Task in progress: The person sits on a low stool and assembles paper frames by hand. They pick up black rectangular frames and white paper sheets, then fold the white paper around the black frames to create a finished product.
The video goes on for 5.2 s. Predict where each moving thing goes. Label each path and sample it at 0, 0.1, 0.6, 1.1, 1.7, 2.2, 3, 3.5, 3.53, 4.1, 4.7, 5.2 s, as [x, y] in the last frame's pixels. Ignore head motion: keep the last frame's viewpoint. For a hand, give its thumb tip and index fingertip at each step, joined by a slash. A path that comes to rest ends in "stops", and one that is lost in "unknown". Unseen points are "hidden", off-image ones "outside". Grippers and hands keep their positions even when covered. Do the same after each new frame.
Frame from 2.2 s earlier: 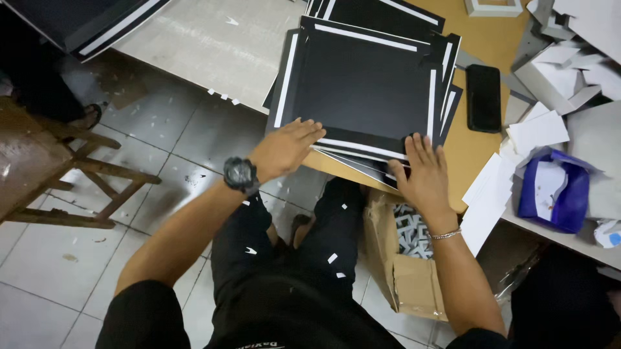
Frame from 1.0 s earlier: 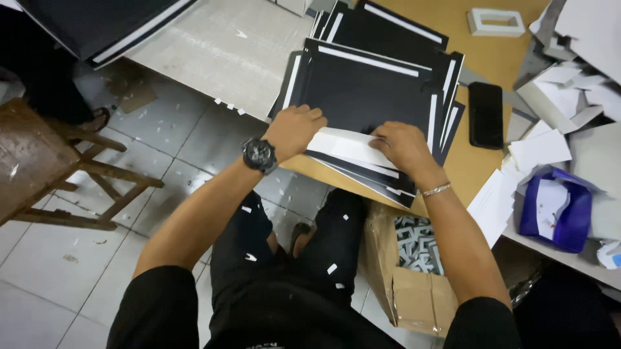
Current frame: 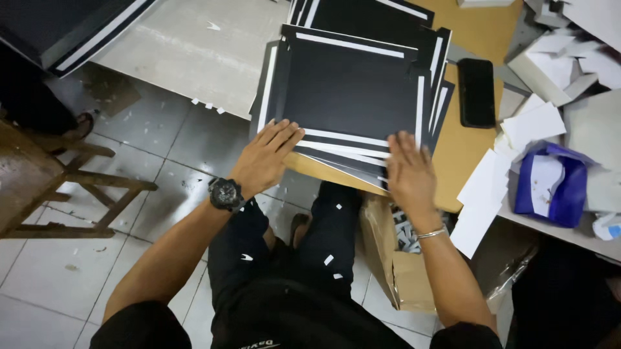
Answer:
black cardboard frame sheet with white tape strips: [347, 92] [347, 93] [349, 101] [353, 110] [354, 119] [349, 110] [349, 89] [345, 84] [345, 85] [349, 88] stops
left hand: [288, 157]/[305, 130] [289, 158]/[304, 131] [282, 147]/[268, 130] [276, 146]/[273, 139] [277, 55]/[263, 34] [314, 213]/[325, 156] [312, 139]/[322, 109] [312, 134]/[325, 112] [312, 134]/[324, 112] [314, 142]/[325, 117] [318, 145]/[326, 128] [314, 143]/[322, 126]
right hand: [389, 159]/[390, 136] [403, 157]/[402, 138] [413, 165]/[417, 167] [414, 177]/[399, 184] [427, 201]/[441, 174] [385, 181]/[383, 154] [373, 146]/[379, 140] [311, 172]/[314, 138] [313, 171]/[315, 139] [382, 170]/[377, 154] [336, 151]/[342, 142] [356, 151]/[359, 143]

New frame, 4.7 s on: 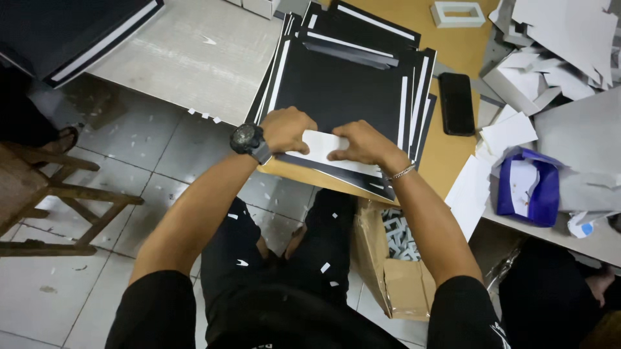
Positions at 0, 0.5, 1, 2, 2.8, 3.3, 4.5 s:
left hand: [311, 152]/[319, 136] [308, 149]/[315, 133] [327, 153]/[334, 146] [297, 166]/[312, 158] [299, 166]/[314, 149] [303, 146]/[314, 143] [308, 144]/[312, 142]
right hand: [329, 157]/[334, 148] [348, 156]/[350, 149] [351, 158]/[357, 151] [362, 181]/[360, 163] [367, 182]/[370, 158] [361, 168]/[362, 153] [357, 153]/[359, 144]

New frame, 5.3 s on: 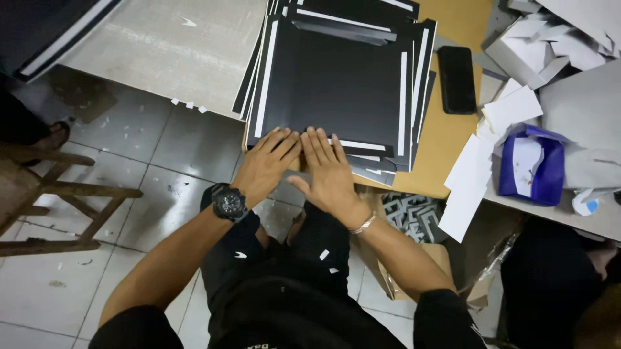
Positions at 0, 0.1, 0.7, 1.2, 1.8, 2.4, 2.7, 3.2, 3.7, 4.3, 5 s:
black cardboard frame sheet with white tape strips: [333, 87] [332, 87] [338, 90] [338, 94] [340, 109] [335, 96] [336, 94] [337, 89] stops
left hand: [292, 159]/[306, 142] [291, 162]/[305, 143] [323, 164]/[320, 139] [340, 127]/[336, 126] [295, 143]/[298, 109] [292, 142]/[286, 139] [290, 134]/[292, 96] [311, 129]/[321, 107] [312, 129]/[322, 107] [316, 129]/[315, 105] [303, 139]/[299, 117]
right hand: [290, 181]/[307, 138] [297, 177]/[305, 139] [376, 164]/[386, 144] [440, 125]/[476, 100] [372, 175]/[363, 157] [372, 152]/[364, 148] [362, 148]/[372, 125] [301, 180]/[312, 139] [370, 172]/[366, 150] [282, 174]/[297, 137] [335, 143]/[332, 119]

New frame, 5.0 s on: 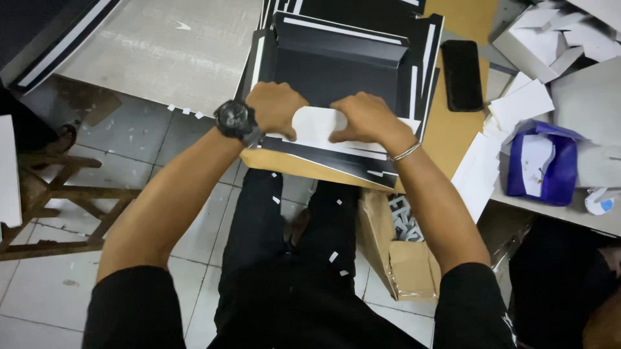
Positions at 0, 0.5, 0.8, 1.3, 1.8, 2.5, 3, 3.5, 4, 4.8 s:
left hand: [302, 139]/[297, 116] [294, 131]/[295, 121] [294, 129]/[293, 129] [295, 132]/[296, 133] [291, 128]/[291, 131] [294, 160]/[304, 134] [285, 158]/[302, 137] [291, 160]/[303, 135] [299, 114]/[306, 98] [290, 119]/[298, 118]
right hand: [334, 143]/[331, 117] [336, 136]/[333, 126] [338, 136]/[340, 133] [357, 139]/[360, 135] [367, 140]/[368, 135] [320, 182]/[346, 137] [357, 170]/[362, 140] [364, 171]/[385, 140] [336, 123]/[337, 112] [361, 127]/[362, 125]

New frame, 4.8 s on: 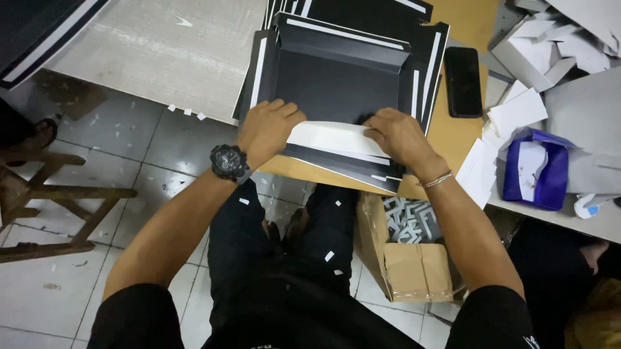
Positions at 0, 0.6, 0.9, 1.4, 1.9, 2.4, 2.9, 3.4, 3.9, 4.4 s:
black cardboard frame sheet with white tape strips: [337, 89] [339, 92] [338, 92] [340, 91] [340, 105] [336, 112] [311, 107] [294, 102] [293, 112] [287, 135]
left hand: [294, 122]/[302, 121] [289, 154]/[306, 128] [288, 155]/[302, 130] [283, 149]/[299, 133] [272, 145]/[254, 139] [259, 152]/[264, 160] [322, 196]/[323, 191] [326, 159]/[323, 151] [350, 182]/[363, 95] [291, 144]/[275, 150]
right hand: [364, 131]/[366, 129] [323, 168]/[342, 130] [316, 163]/[320, 131] [389, 154]/[386, 138] [406, 176]/[415, 173] [397, 184]/[395, 184] [358, 187]/[357, 179] [370, 199]/[398, 185] [410, 142]/[407, 140] [333, 90]/[330, 106]

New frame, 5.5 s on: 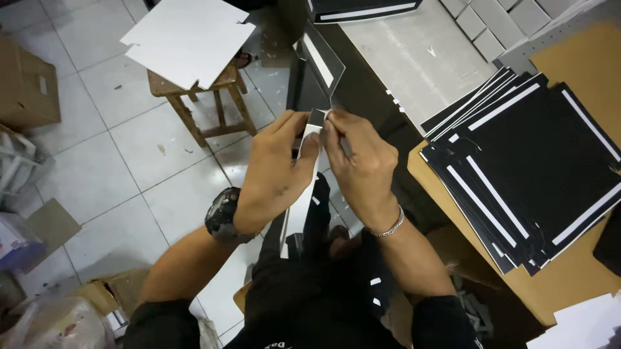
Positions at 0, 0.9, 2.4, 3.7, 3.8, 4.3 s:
black cardboard frame sheet with white tape strips: [309, 145] [309, 173] [298, 205] [297, 213] [297, 213] [307, 212]
left hand: [311, 132]/[323, 120] [344, 156]/[345, 159] [345, 224]/[360, 212] [350, 226]/[354, 212] stops
right hand: [330, 121]/[329, 117] [377, 155]/[382, 122] [361, 228]/[364, 216] [365, 233]/[365, 222] [367, 232]/[365, 221] [360, 223]/[358, 220]

